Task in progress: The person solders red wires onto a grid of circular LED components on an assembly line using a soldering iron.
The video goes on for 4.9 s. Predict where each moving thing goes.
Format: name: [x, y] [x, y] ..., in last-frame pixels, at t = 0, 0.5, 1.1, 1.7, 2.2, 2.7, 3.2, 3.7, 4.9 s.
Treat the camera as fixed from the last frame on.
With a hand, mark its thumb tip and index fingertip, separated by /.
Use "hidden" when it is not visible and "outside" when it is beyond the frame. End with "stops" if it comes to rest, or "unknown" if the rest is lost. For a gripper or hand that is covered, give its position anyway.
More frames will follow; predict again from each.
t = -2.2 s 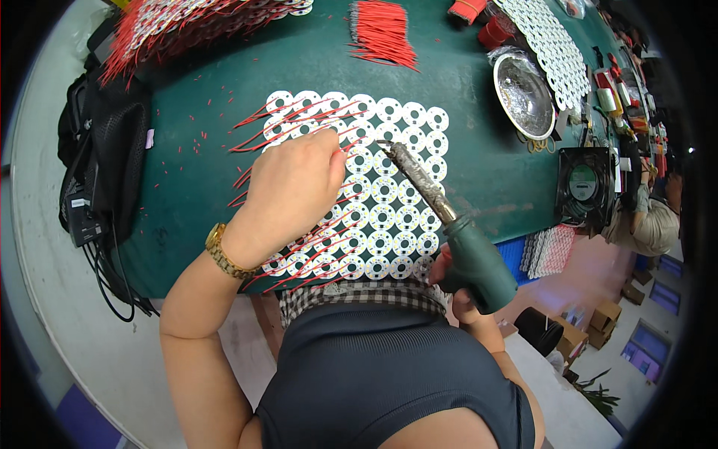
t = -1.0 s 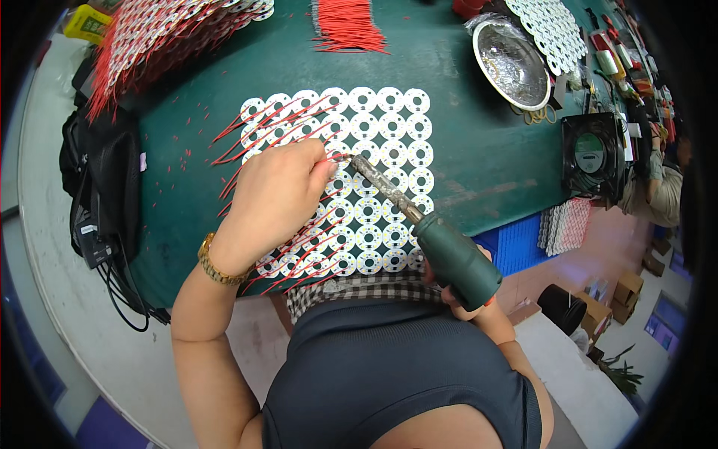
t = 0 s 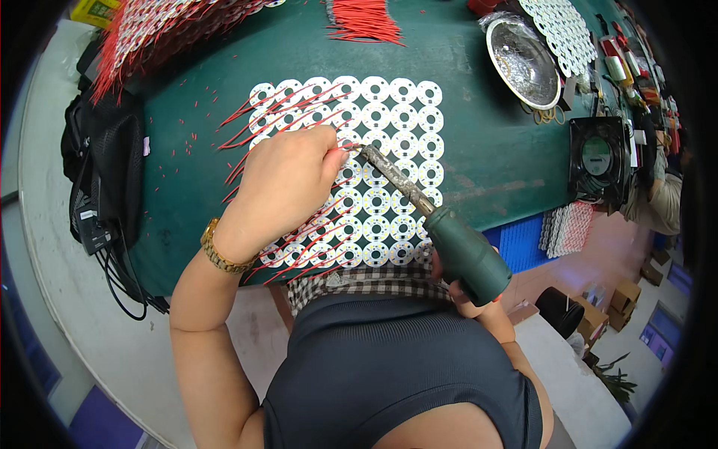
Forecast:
green soldering gun: [447, 230] [496, 202] [479, 174] [459, 169] [463, 172] [469, 165] [494, 182] [464, 183] [459, 182]
red wire: [348, 148] [330, 142] [361, 94] [350, 96] [353, 96] [356, 92] [341, 95] [360, 104] [359, 105]
left hand: [339, 153]/[322, 160] [327, 151]/[310, 159] [348, 98]/[344, 97] [343, 100]/[335, 103] [348, 102]/[342, 103] [347, 97]/[341, 99] [310, 87]/[306, 85] [355, 107]/[348, 105] [357, 104]/[350, 105]
right hand: [440, 288]/[435, 239] [508, 271]/[467, 215] [474, 240]/[457, 189] [455, 242]/[451, 202] [453, 245]/[452, 203] [474, 241]/[460, 177] [484, 263]/[463, 195] [458, 251]/[456, 229] [456, 252]/[453, 218]

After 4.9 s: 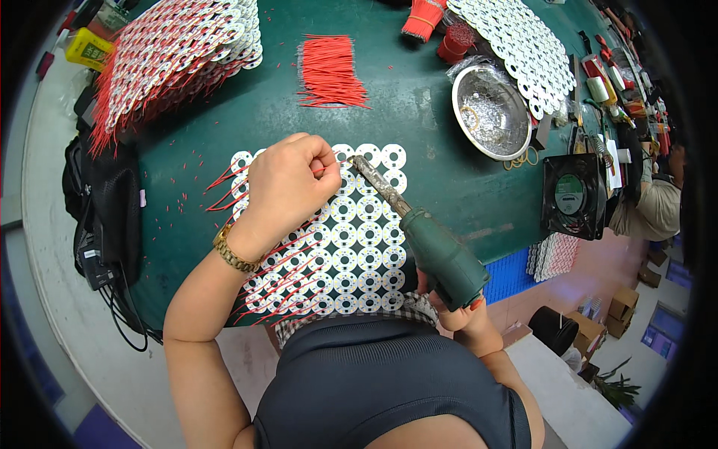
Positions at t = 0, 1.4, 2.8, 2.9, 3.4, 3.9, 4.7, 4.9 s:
green soldering gun: [424, 236] [433, 242] [415, 259] [413, 258] [407, 255] [411, 251] [426, 267] [423, 262]
small bunch of red wires: hidden [315, 76] [325, 169] [325, 170] [326, 170] [328, 170] [342, 173] [340, 173]
left hand: [328, 166]/[321, 167] [318, 76]/[322, 68] [319, 176]/[311, 178] [317, 176]/[310, 179] [318, 178]/[310, 182] [321, 177]/[312, 181] [335, 181]/[326, 182] [335, 183]/[328, 182]
right hand: [420, 299]/[418, 269] [413, 297]/[419, 261] [402, 318]/[400, 286] [403, 320]/[401, 290] [404, 316]/[400, 292] [402, 316]/[402, 292] [420, 330]/[412, 267] [405, 320]/[405, 283]

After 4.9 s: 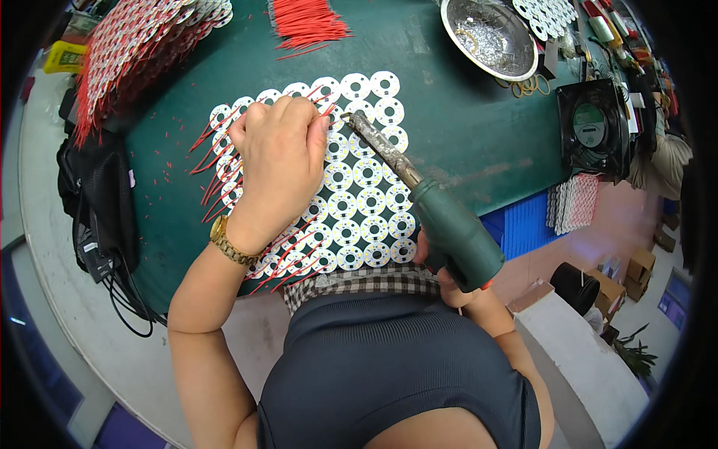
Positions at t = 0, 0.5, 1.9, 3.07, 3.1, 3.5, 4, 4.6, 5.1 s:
green soldering gun: [435, 207] [427, 211] [437, 231] [437, 226] [437, 224] [451, 223] [455, 233] [442, 236] [443, 235]
small bunch of red wires: [329, 112] [326, 114] [323, 148] [325, 150] [325, 150] [323, 151] [333, 157] stops
left hand: [324, 123]/[316, 123] [323, 123]/[314, 123] [312, 153]/[300, 163] [315, 154]/[302, 163] [316, 153]/[302, 162] [313, 158]/[298, 163] [325, 166]/[309, 170] stops
right hand: [420, 276]/[418, 232] [414, 277]/[415, 243] [418, 287]/[416, 238] [415, 291]/[416, 247] [417, 291]/[417, 246] [434, 288]/[428, 226] [435, 295]/[431, 238] [423, 294]/[424, 252] [423, 295]/[428, 245]

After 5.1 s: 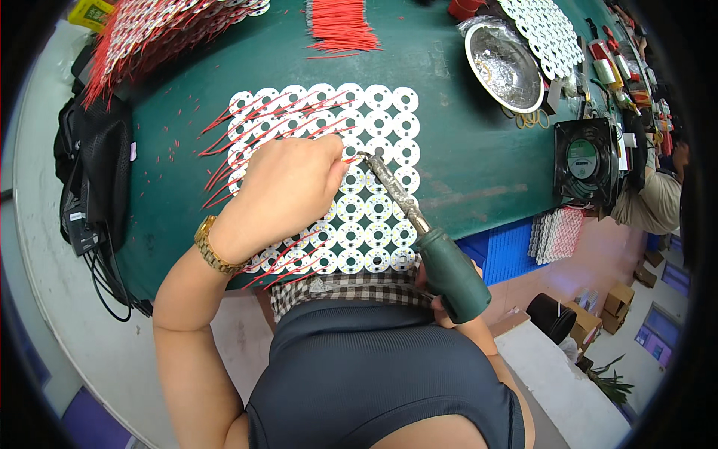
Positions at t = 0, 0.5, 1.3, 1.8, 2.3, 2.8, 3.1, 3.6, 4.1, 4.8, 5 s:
green soldering gun: [438, 249] [469, 259] [437, 265] [429, 271] [468, 273] [441, 249] [437, 247] [438, 253] [455, 260] [434, 263] [434, 262]
small bunch of red wires: [348, 161] [288, 152] [338, 182] [340, 180] [336, 183] [349, 192] [350, 192] [347, 196] [332, 214] [336, 221] [336, 220]
left hand: [340, 165]/[320, 171] [277, 163]/[261, 167] [330, 187]/[314, 198] [331, 185]/[314, 196] [330, 186]/[310, 194] [346, 191]/[352, 170] [344, 187]/[355, 162] [345, 184]/[356, 161] [335, 202]/[349, 177] [332, 206]/[345, 182] [333, 209]/[343, 182]
right hand: [414, 306]/[422, 258] [431, 293]/[427, 267] [413, 291]/[418, 268] [414, 292]/[421, 276] [422, 293]/[428, 270] [414, 291]/[420, 255] [411, 289]/[417, 263] [416, 288]/[421, 260] [422, 305]/[430, 259] [410, 303]/[415, 274] [411, 301]/[415, 276]

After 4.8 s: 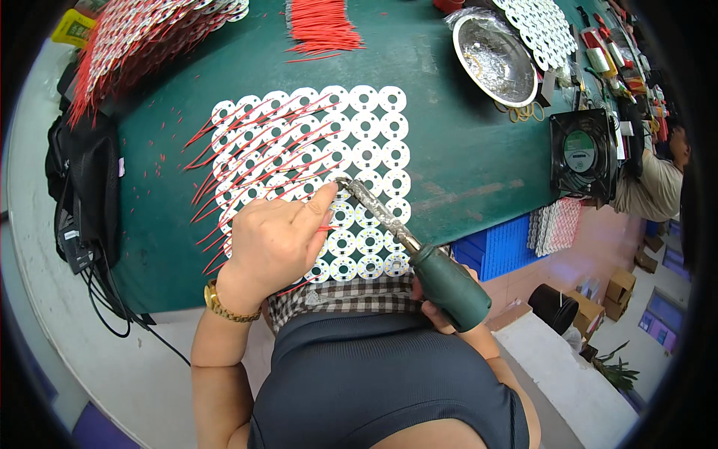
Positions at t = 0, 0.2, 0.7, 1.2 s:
small bunch of red wires: [326, 228] [327, 227] [325, 225] [307, 203]
left hand: [322, 212]/[334, 187] [323, 215]/[332, 187] [322, 209]/[334, 186] [294, 202]/[298, 202]
right hand: [408, 306]/[411, 277] [408, 304]/[411, 279] [410, 298]/[415, 272] [413, 291]/[417, 265]

